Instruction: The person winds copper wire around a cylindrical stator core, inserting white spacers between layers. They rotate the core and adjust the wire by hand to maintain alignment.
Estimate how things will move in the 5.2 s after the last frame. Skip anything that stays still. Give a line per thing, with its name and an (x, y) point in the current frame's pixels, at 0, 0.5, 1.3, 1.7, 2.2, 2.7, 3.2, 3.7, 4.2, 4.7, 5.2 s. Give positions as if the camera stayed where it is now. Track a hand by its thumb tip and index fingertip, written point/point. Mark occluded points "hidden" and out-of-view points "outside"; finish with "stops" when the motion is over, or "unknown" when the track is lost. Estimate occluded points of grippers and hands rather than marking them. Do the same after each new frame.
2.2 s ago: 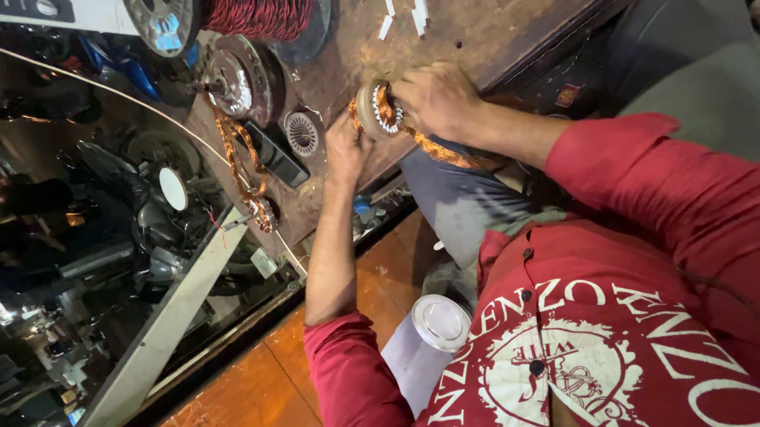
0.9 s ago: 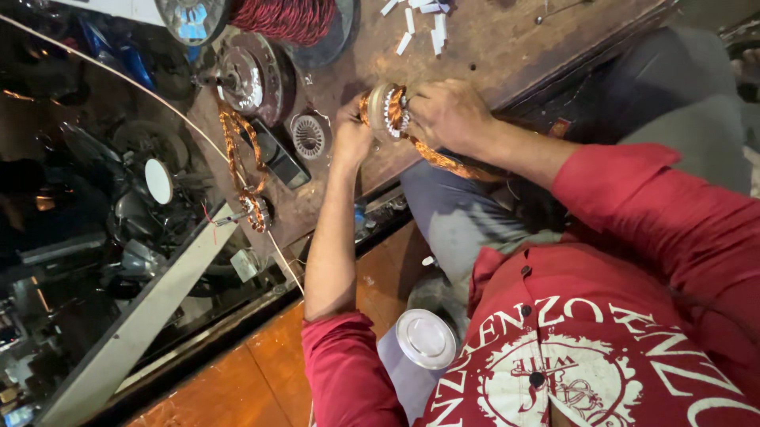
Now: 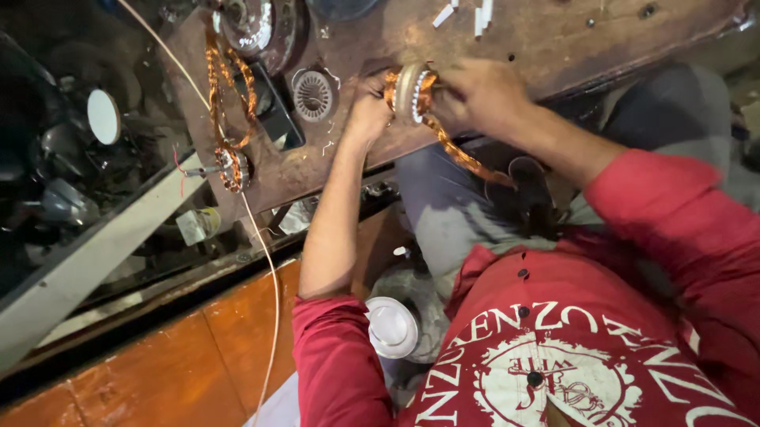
long copper wire coil loop: (465, 158) (485, 137) (492, 132) (488, 133) (481, 132) (466, 153) (458, 154) (456, 159) (457, 160) (464, 152) (470, 142)
small white spacer: hidden hidden (481, 10) (488, 3) (480, 0) (432, 84) hidden hidden hidden hidden hidden
left hand: (409, 93)/(413, 82) (411, 97)/(414, 84) (409, 90)/(413, 76) (408, 91)/(413, 77) (403, 90)/(406, 79) (401, 87)/(407, 77) (399, 86)/(407, 80) (397, 94)/(406, 73) stops
right hand: (446, 95)/(448, 74) (441, 21)/(439, 15) (481, 13)/outside (488, 10)/outside (491, 8)/outside (443, 98)/(439, 80) (432, 102)/(439, 86) (432, 88)/(435, 76) (436, 96)/(439, 80) (446, 96)/(448, 77) (466, 108)/(470, 65)

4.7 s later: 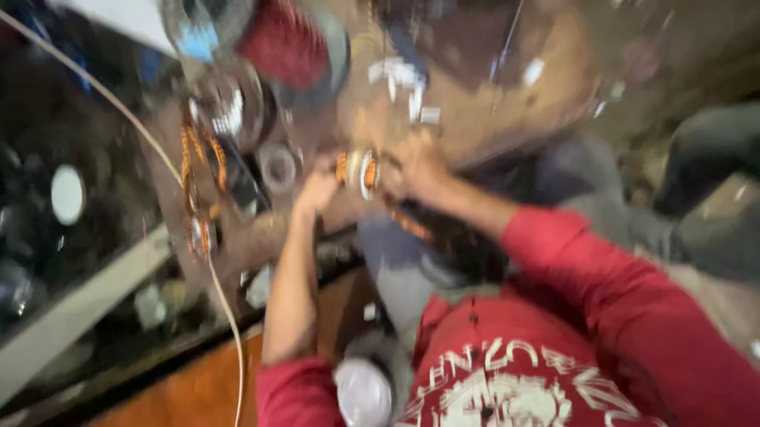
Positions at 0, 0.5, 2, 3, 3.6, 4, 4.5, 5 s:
cylindrical stator core with copper windings: (360, 171) (364, 170) (365, 176) (367, 181) (367, 178) (366, 183) (367, 181) (365, 188)
long copper wire coil loop: (407, 219) (411, 211) (405, 229) (407, 219) (454, 196) (390, 117) (364, 120) (371, 126)
left hand: (347, 174)/(354, 153) (352, 166)/(355, 153) (361, 176)/(363, 159) (356, 188)/(365, 173) (352, 187)/(360, 174) (365, 206)/(354, 187) (377, 201)/(357, 187) (364, 230)/(357, 215)
right hand: (389, 175)/(388, 160) (405, 184)/(404, 152) (396, 183)/(389, 168) (394, 179)/(384, 165) (492, 183)/(480, 167) (389, 68)/(405, 64) (387, 85)/(390, 82) (395, 227)/(379, 209)

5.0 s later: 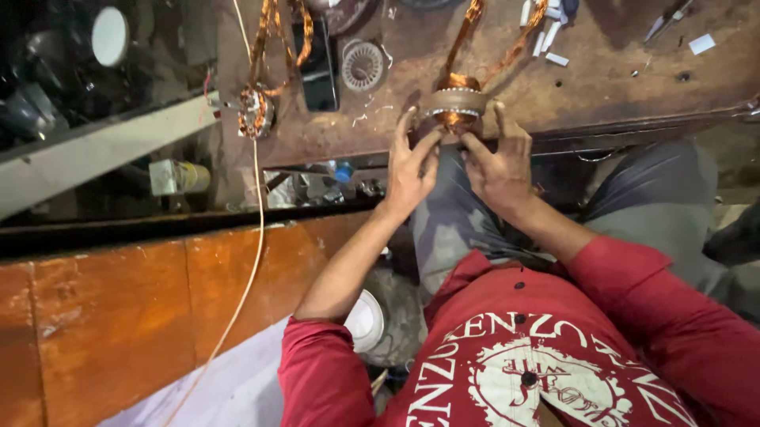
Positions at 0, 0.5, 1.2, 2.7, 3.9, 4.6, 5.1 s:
cylindrical stator core with copper windings: (457, 103) (459, 98) (459, 96) (449, 95) (389, 98) (474, 110) (463, 105)
long copper wire coil loop: (499, 30) (498, 28) (494, 32) (489, 29) (480, 48) (538, 181) (517, 153)
left hand: (436, 150)/(438, 130) (444, 134)/(452, 117) (438, 133)/(433, 131) (437, 118)/(422, 74) (366, 110)/(373, 98) (469, 82)/(479, 90) (468, 104)/(458, 84)
right hand: (470, 158)/(465, 132) (469, 129)/(464, 112) (469, 127)/(477, 122) (465, 121)/(480, 80) (525, 69)/(503, 38) (589, 255)/(569, 217) (468, 169)/(490, 125)

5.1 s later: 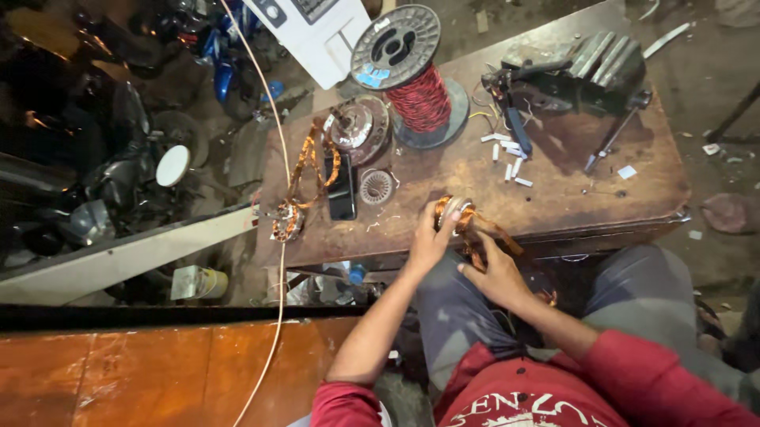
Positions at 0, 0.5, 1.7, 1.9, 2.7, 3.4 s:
long copper wire coil loop: (501, 251) (517, 277) (497, 263) (486, 261) (492, 269) (514, 251)
left hand: (457, 213)/(448, 199) (465, 211)/(452, 197) (451, 204)/(449, 197) (450, 201)/(449, 197) (450, 199)/(448, 196) (448, 214)/(443, 202)
right hand: (462, 264)/(477, 229) (515, 317)/(511, 292) (466, 197)/(474, 175) (475, 230)/(480, 226) (471, 202)/(480, 200) (467, 246)/(467, 228)

